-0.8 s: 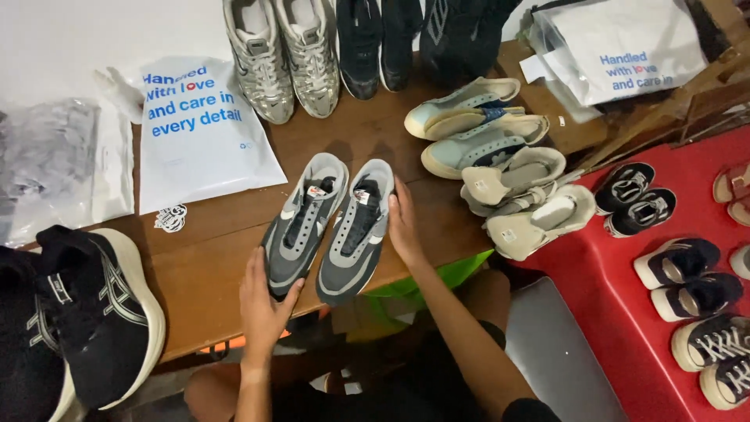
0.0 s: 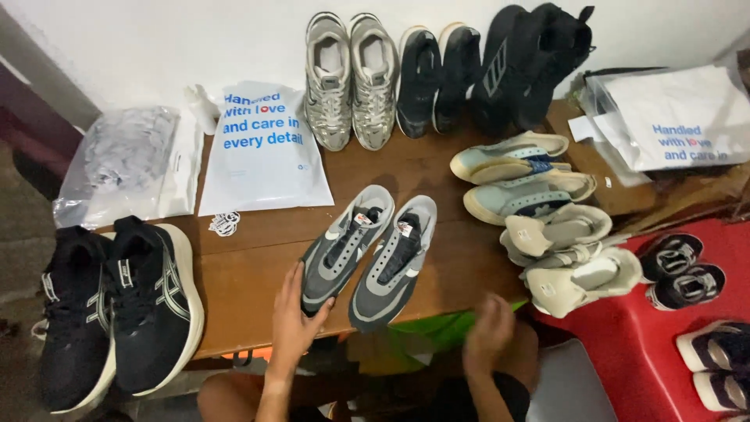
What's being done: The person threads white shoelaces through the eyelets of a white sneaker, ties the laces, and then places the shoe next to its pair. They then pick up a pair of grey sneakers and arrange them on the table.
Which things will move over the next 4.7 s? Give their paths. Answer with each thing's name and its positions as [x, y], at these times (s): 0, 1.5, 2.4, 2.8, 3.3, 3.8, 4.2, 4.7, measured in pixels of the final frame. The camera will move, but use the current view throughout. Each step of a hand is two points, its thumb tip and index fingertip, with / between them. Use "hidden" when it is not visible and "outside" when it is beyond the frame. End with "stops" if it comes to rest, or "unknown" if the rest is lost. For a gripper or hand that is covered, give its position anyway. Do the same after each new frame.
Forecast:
grey Nike sneaker: [346, 249] [344, 247] [341, 252] [351, 268] [359, 266] [358, 266] [355, 268] [362, 273]
grey Nike sneaker: [394, 263] [394, 263] [398, 260] [421, 155] [386, 164] [385, 174] stops
left hand: [330, 298]/[302, 262] [333, 300]/[300, 262] [329, 304]/[289, 260] [336, 319]/[299, 266] [339, 325]/[313, 271] [338, 322]/[312, 270] [345, 319]/[317, 272] [368, 274]/[359, 217]
right hand: [493, 299]/[490, 291] [574, 313]/[563, 290] [434, 205]/[422, 210] [483, 105]/[469, 111] [430, 137]/[424, 137] [425, 131]/[419, 131] [379, 240]/[385, 237] [365, 245]/[362, 233]

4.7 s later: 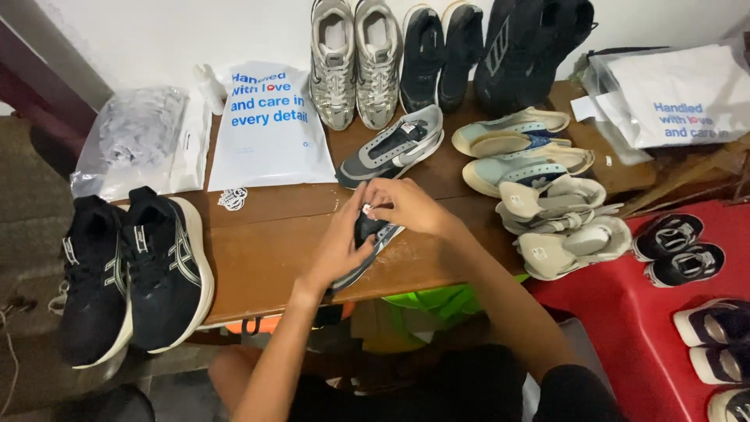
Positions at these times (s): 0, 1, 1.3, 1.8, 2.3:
grey Nike sneaker: [367, 241] [370, 239] [370, 238] [364, 236] [354, 256]
black shoelace bundle: hidden [393, 200] [450, 180] [449, 208] [449, 208]
left hand: [372, 242]/[364, 186] [374, 228]/[379, 218] [387, 206]/[390, 211] [372, 217]/[371, 195] [355, 246]/[329, 225]
right hand: [369, 214]/[367, 204] [394, 206]/[394, 196] [456, 186]/[464, 169] [381, 216]/[386, 199] [350, 219]/[344, 212]

